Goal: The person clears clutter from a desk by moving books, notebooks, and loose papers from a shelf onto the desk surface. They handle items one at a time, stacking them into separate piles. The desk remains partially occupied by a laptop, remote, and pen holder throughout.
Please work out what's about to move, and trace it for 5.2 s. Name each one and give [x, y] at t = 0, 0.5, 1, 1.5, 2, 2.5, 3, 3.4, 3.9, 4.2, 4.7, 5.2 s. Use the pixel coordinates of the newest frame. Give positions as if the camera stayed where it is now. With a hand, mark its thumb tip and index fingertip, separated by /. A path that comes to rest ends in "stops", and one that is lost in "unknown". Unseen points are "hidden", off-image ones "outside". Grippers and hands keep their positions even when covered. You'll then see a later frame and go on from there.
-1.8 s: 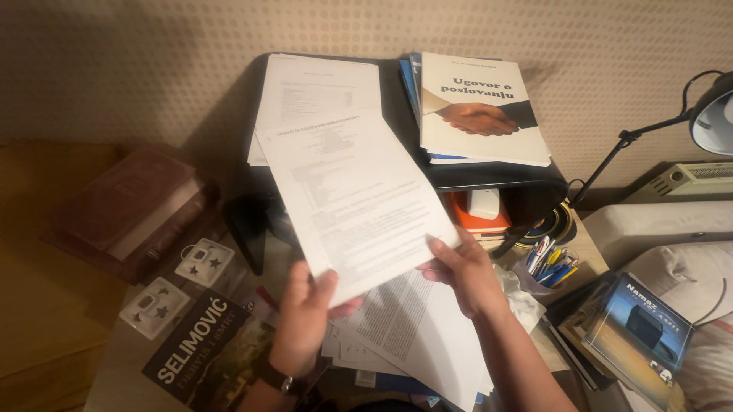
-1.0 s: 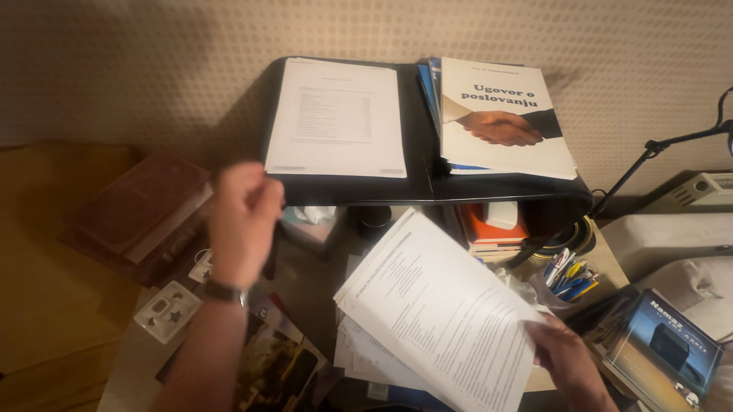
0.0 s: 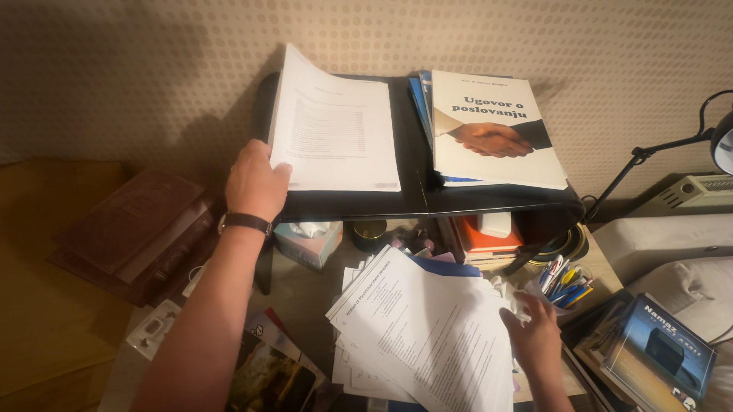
white document with table of contents: [332, 129] [309, 140] [298, 147] [296, 130] [336, 211] [422, 280] [437, 331] [426, 332] [417, 333] stops
left hand: [280, 166]/[269, 163] [238, 181]/[239, 178] [244, 201]/[239, 202] [239, 184]/[241, 186] [299, 239]/[299, 234] [364, 329]/[369, 304] [254, 215]/[239, 207] [273, 203]/[257, 210] [264, 205]/[257, 210] [267, 205]/[250, 203] [258, 207]/[247, 195] [275, 200]/[254, 180]
right hand: [502, 313]/[515, 296] [451, 289]/[447, 277] [396, 209]/[398, 199] [392, 207]/[410, 186] [421, 228]/[423, 214] [490, 275]/[488, 273] [497, 310]/[491, 306] [475, 303]/[472, 293] [440, 261]/[439, 248] [409, 212]/[416, 188] [398, 197]/[396, 186] [390, 216]/[394, 198]

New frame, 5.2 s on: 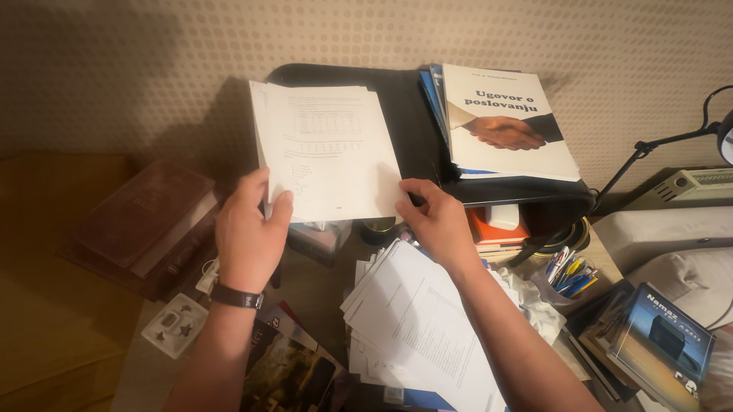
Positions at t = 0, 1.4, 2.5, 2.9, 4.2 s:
white document with printed tables: [330, 154] [437, 278] [436, 338] [436, 338] hidden
white document with a graph: hidden [329, 150] [380, 196] [400, 265] [419, 337]
left hand: [286, 194]/[264, 174] [274, 208]/[262, 200] [370, 280]/[368, 263] [366, 311]/[356, 317] [366, 342]/[345, 313]
right hand: [400, 210]/[403, 192] [527, 285]/[519, 275] [468, 262]/[459, 265] [475, 290]/[464, 275] [510, 362]/[518, 343]

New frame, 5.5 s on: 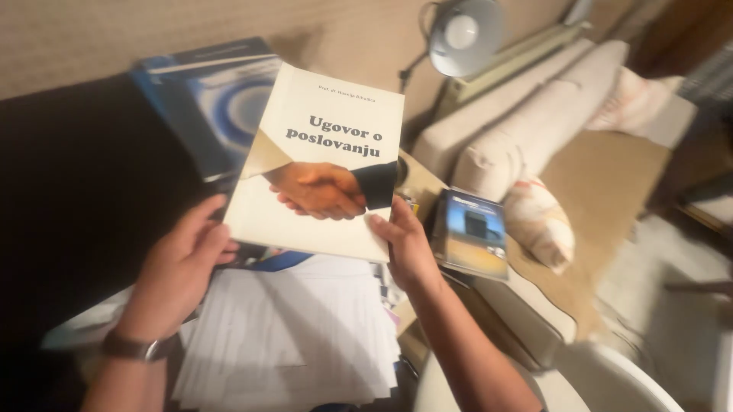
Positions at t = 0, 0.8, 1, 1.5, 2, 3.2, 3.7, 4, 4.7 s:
white 'Ugovor o poslovanju' book: [323, 166] [485, 236] [477, 238] [426, 223] stops
blue-circle 'Skripta iz Makroekonomije' books: [223, 114] [223, 114] [223, 114] [259, 113] [256, 123] [464, 244] [488, 247] [480, 248] [476, 301]
blue 'Informatika' book: [149, 92] [149, 92] [149, 92] [149, 92] [149, 92] [149, 92] [149, 92] [149, 92] [226, 98]
left hand: [221, 226]/[218, 201] [209, 238]/[202, 215] [225, 231]/[218, 206] [254, 157]/[190, 139] [224, 158]/[212, 161] [388, 282]/[379, 244] [290, 191]/[233, 136] [292, 187]/[237, 146] [229, 157]/[224, 158]
right hand: [371, 214]/[370, 193] [486, 273]/[489, 275] [480, 274]/[483, 286] [467, 305]/[462, 308] [404, 296]/[402, 302] [510, 284]/[509, 258] [512, 286]/[512, 281] [503, 289]/[497, 292] [539, 312]/[539, 320]

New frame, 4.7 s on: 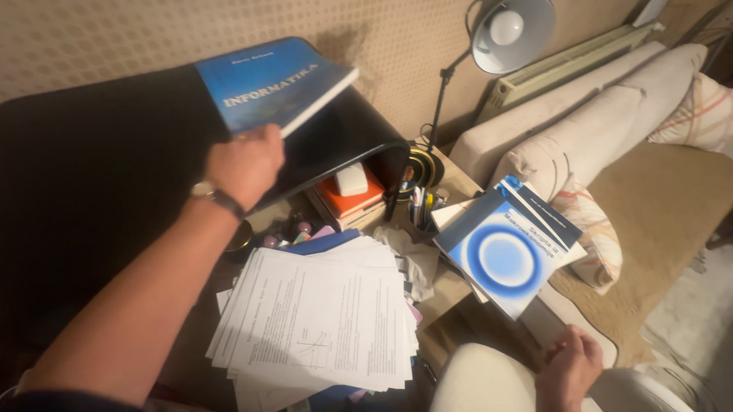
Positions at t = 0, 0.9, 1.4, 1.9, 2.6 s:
blue 'Informatika' book: [273, 92] [341, 220] [528, 236] [513, 245] [512, 249]
left hand: [270, 146]/[266, 147] [315, 325]/[309, 309] [278, 302]/[276, 273] [319, 357]/[311, 328] [319, 356]/[312, 331]
right hand: [567, 329]/[566, 338] [411, 258]/[394, 228] [550, 285]/[555, 259] [538, 284]/[537, 295] [414, 300]/[426, 299]

